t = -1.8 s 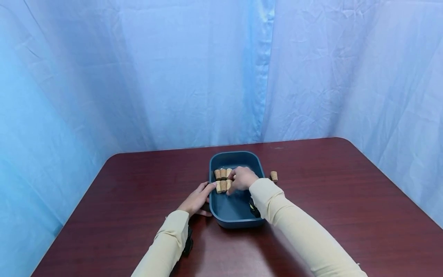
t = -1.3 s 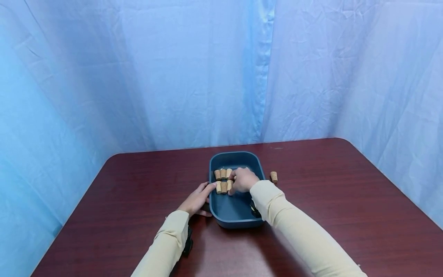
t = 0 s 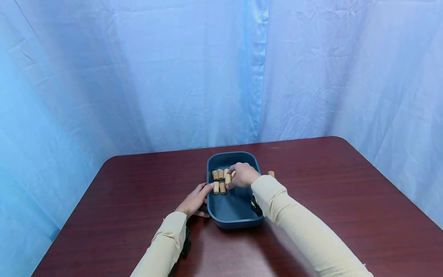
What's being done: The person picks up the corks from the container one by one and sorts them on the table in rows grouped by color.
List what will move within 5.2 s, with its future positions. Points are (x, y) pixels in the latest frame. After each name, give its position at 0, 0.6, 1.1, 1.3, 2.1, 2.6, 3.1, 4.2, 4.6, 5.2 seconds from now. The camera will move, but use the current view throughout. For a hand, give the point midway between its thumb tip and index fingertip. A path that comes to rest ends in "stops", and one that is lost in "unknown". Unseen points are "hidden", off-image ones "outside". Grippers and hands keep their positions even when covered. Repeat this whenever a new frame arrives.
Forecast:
pale beige cork: (228, 179) (228, 172) (234, 163) (238, 161) (260, 159) (271, 165) (274, 175) (275, 190) stops
right hand: (230, 180) (231, 173) (236, 166) (240, 164) (262, 162) (272, 168) (275, 177) (277, 191) stops

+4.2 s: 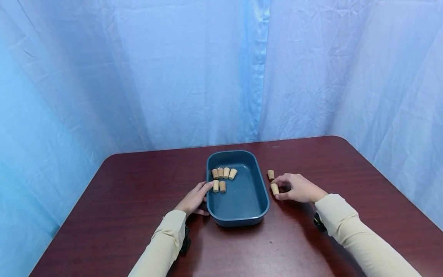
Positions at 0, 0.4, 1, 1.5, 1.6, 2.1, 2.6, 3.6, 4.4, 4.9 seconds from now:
right hand: (276, 190) (277, 193) (277, 193) (280, 183) (279, 180) (272, 163) (262, 159) (238, 162) (227, 173) (225, 181)

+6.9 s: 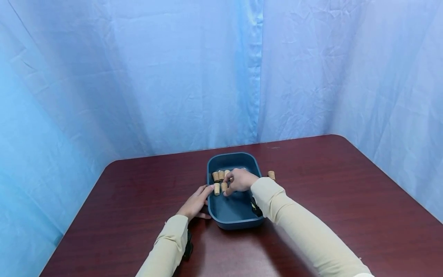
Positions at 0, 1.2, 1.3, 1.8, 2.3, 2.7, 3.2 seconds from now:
tan cork: (224, 186) (227, 166) (228, 166) (242, 162) (260, 160) (272, 161) (282, 166)
right hand: (227, 189) (229, 169) (231, 168) (245, 164) (262, 163) (274, 164) (283, 168)

